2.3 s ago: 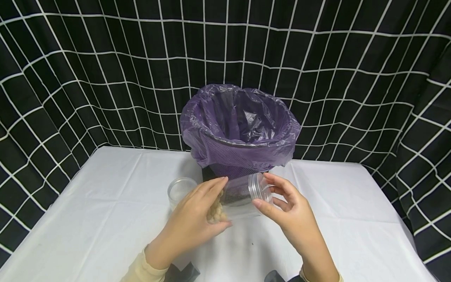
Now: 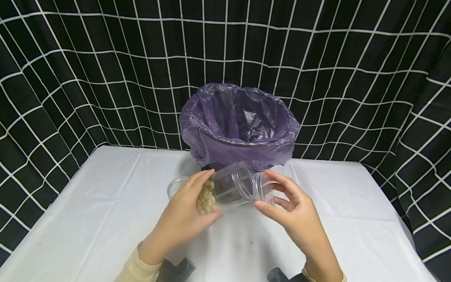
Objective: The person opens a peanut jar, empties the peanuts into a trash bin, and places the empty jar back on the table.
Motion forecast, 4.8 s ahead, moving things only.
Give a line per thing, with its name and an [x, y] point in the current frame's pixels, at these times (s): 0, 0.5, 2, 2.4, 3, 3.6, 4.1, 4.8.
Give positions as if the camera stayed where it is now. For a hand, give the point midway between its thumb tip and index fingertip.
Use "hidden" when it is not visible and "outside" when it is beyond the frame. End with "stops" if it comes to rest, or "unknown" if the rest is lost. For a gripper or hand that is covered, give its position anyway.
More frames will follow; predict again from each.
clear plastic jar: [225, 189] [206, 173] [171, 155] [166, 153] [165, 153] [166, 153] [167, 153] [163, 130]
clear round jar lid: [264, 190] [257, 193] [229, 216] [224, 221] [221, 227] [220, 229] stops
left hand: [228, 187] [211, 174] [182, 161] [178, 160] [177, 159] [179, 160] [180, 159] [178, 140]
right hand: [267, 183] [259, 185] [233, 205] [230, 209] [229, 217] [226, 220] [227, 219] [250, 197]

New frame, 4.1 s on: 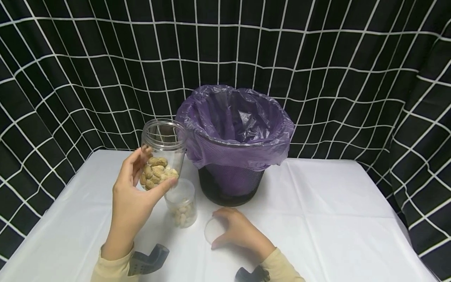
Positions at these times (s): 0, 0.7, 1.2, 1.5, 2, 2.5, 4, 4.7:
clear plastic jar: [162, 155] [158, 133] [159, 119] [166, 101] [183, 87] [209, 84] [220, 105] [218, 101]
left hand: [176, 162] [173, 142] [173, 126] [179, 113] [193, 100] [214, 96] [223, 105] [219, 99]
right hand: [224, 220] [247, 197] [294, 147] [305, 108] [291, 100] [283, 104] [283, 111] [283, 111]

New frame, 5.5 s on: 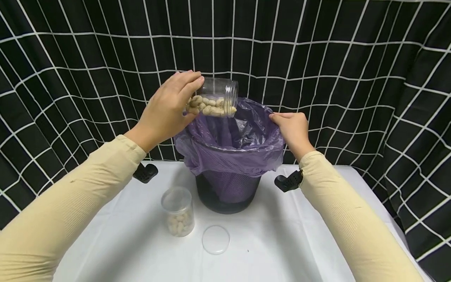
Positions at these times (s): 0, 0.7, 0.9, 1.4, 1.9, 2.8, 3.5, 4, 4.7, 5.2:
clear plastic jar: [211, 97] [214, 105] [216, 100] [209, 93] [218, 112] [219, 112] [220, 111] [220, 108] [219, 106] [216, 110]

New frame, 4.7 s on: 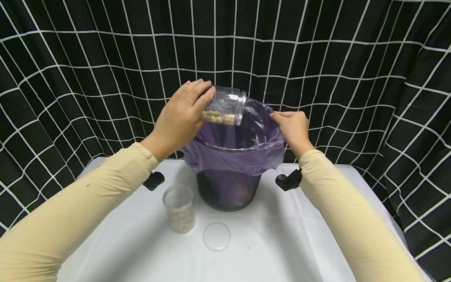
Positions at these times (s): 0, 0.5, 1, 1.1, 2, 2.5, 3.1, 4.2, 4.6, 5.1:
clear plastic jar: [220, 105] [217, 108] [218, 109] [218, 104] [220, 108] [218, 113] [214, 96] [221, 99] [221, 100] [223, 112]

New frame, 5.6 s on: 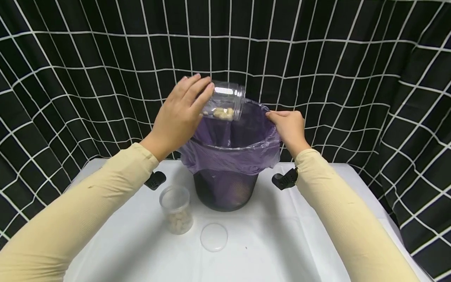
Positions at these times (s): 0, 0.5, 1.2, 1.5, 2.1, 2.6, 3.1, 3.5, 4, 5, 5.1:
clear plastic jar: [220, 100] [220, 106] [220, 108] [220, 102] [224, 102] [228, 118] [224, 101] [226, 103] [224, 117] [204, 117] [203, 119]
left hand: [219, 103] [218, 103] [218, 101] [217, 101] [223, 103] [227, 109] [224, 105] [225, 105] [225, 108] [205, 122] [204, 124]

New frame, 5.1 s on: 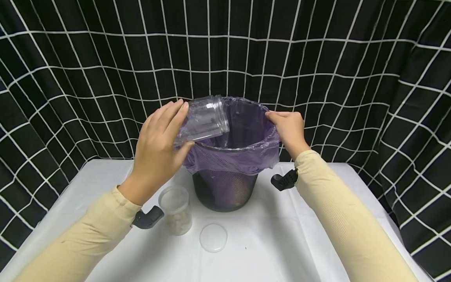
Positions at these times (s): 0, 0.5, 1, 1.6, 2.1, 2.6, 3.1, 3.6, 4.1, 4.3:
clear plastic jar: [202, 119] [190, 139] [174, 163] [181, 188] [202, 203] [222, 211] [239, 217] [252, 226] [255, 231] [258, 230]
left hand: [203, 125] [191, 144] [180, 167] [188, 188] [209, 201] [229, 210] [247, 217] [257, 224] stops

